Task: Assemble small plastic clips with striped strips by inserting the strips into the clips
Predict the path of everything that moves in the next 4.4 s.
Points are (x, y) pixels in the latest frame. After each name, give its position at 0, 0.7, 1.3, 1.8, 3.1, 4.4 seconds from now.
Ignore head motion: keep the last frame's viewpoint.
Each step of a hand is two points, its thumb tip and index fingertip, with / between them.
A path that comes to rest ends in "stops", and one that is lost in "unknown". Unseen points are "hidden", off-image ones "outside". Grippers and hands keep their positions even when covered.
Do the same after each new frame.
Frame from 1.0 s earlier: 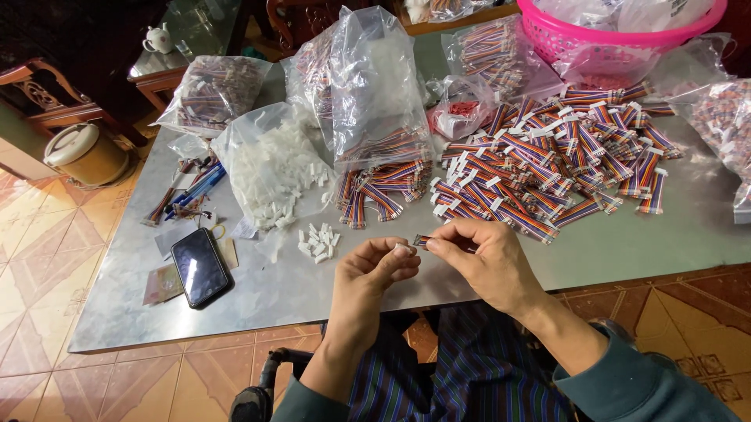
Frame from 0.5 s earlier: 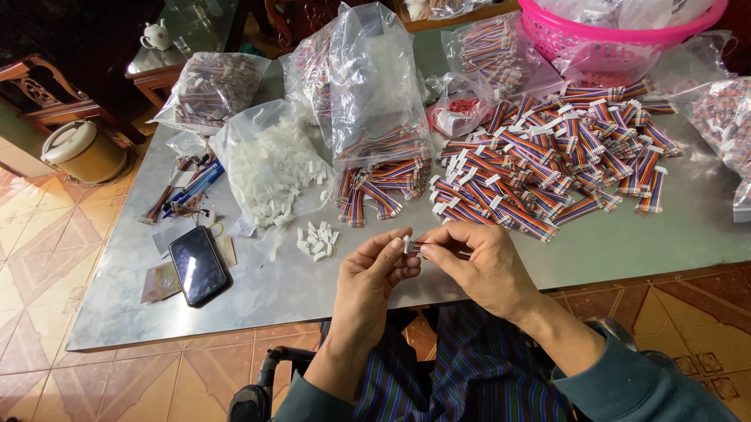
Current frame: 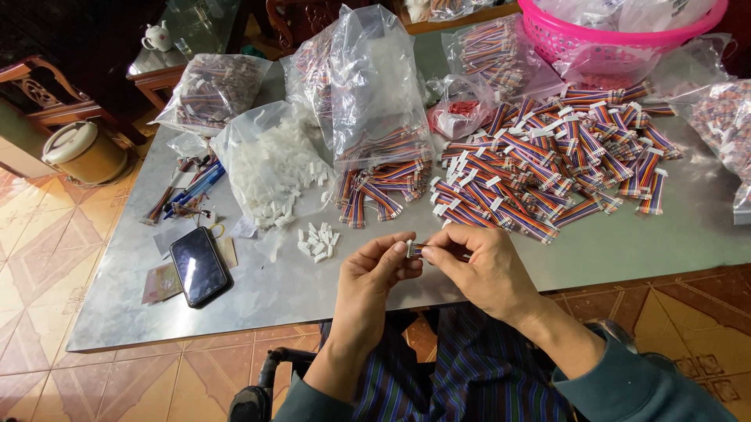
small white plastic clip: (410, 249) (412, 259) (414, 263) (412, 261) hidden (448, 224)
striped ribbon wire strip: (429, 250) (425, 259) (424, 263) (424, 261) (417, 256) (469, 220)
left hand: (403, 247)/(412, 236) (411, 260)/(413, 247) (411, 266)/(417, 253) (407, 262)/(410, 249) (403, 248)/(409, 263) (347, 192)/(350, 193)
right hand: (426, 251)/(426, 261) (424, 263)/(434, 278) (421, 265)/(426, 277) (416, 271)/(421, 278) (412, 263)/(415, 273) (454, 213)/(456, 211)

